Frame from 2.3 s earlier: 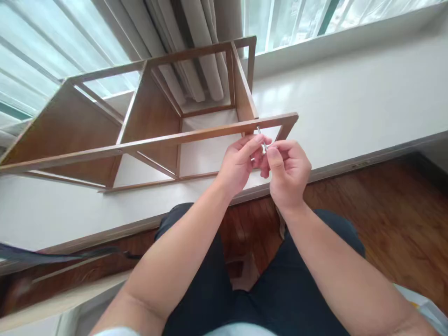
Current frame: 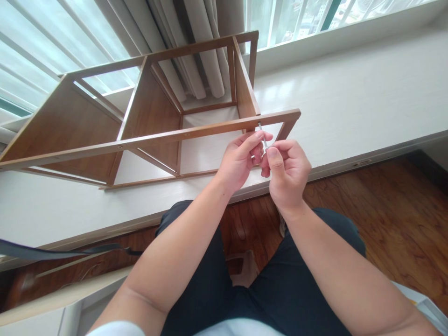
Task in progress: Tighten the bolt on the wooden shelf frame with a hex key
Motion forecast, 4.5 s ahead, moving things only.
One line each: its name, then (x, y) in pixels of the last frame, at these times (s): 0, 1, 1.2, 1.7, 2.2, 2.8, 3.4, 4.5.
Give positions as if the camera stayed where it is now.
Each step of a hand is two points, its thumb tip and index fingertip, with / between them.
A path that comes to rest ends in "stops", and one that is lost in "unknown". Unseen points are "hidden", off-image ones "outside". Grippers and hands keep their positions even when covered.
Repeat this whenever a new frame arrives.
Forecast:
right hand: (272, 148)/(269, 155) (274, 146)/(266, 155) (274, 145)/(269, 153) (269, 152)/(270, 154) (267, 152)/(270, 153) (260, 155)/(268, 152) (264, 152)/(267, 151) (278, 143)/(269, 154)

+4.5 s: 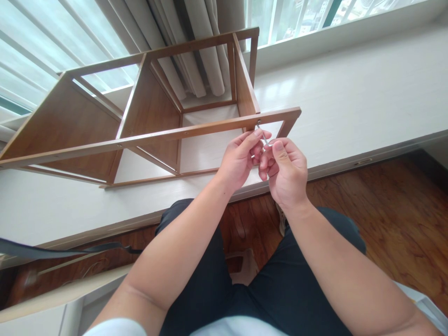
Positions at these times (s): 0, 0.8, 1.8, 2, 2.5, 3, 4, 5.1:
right hand: (278, 141)/(269, 152) (273, 146)/(271, 150) (266, 154)/(265, 153) (265, 153)/(265, 152) (263, 150)/(263, 149) (263, 144)/(259, 150) (269, 141)/(261, 153) (261, 150)/(265, 152)

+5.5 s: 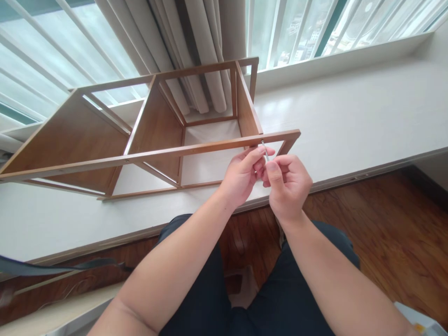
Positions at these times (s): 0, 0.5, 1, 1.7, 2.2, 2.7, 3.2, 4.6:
right hand: (268, 165)/(268, 170) (280, 159)/(268, 171) (280, 161)/(269, 170) (273, 162)/(268, 172) (279, 160)/(270, 172) (279, 160)/(266, 167) (278, 161)/(267, 170) (266, 165)/(268, 170)

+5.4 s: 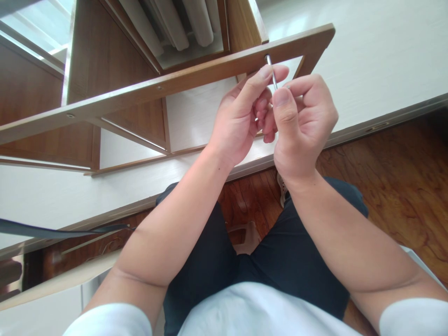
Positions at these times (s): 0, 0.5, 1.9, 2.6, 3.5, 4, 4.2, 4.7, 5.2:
silver L-shaped hex key: (272, 75) (271, 79) (272, 80) (274, 81) (271, 82) (270, 84) (267, 84) stops
left hand: (269, 63)/(288, 71) (270, 61)/(287, 76) (267, 63)/(288, 71) (271, 53)/(284, 79) (273, 53)/(281, 83) (274, 58)/(277, 85) (275, 58)/(276, 87) (271, 55)/(276, 86) (268, 60)/(274, 85)
right hand: (282, 89)/(275, 111) (297, 84)/(274, 114) (290, 93)/(272, 107) (296, 82)/(274, 106) (284, 89)/(266, 113) (278, 93)/(265, 115) (278, 94)/(264, 116) (280, 99)/(269, 114) (267, 109)/(266, 117)

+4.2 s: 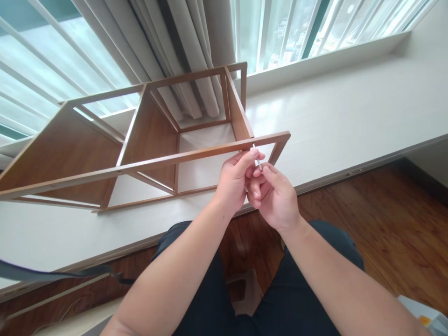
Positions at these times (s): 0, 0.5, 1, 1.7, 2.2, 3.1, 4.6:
right hand: (264, 166)/(257, 177) (266, 169)/(261, 174) (258, 172)/(259, 176) (250, 169)/(255, 172) (260, 166)/(258, 169) (272, 159)/(261, 171) (262, 167)/(260, 173)

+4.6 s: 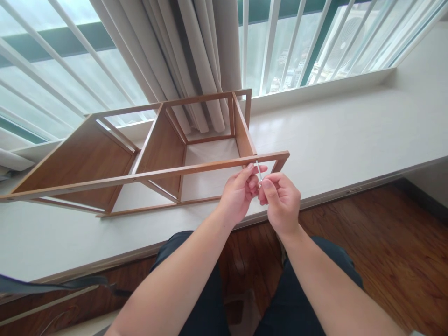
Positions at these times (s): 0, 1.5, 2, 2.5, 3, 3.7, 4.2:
left hand: (256, 162)/(266, 170) (275, 273)/(268, 278) stops
right hand: (263, 181)/(261, 187) (272, 181)/(263, 183) stops

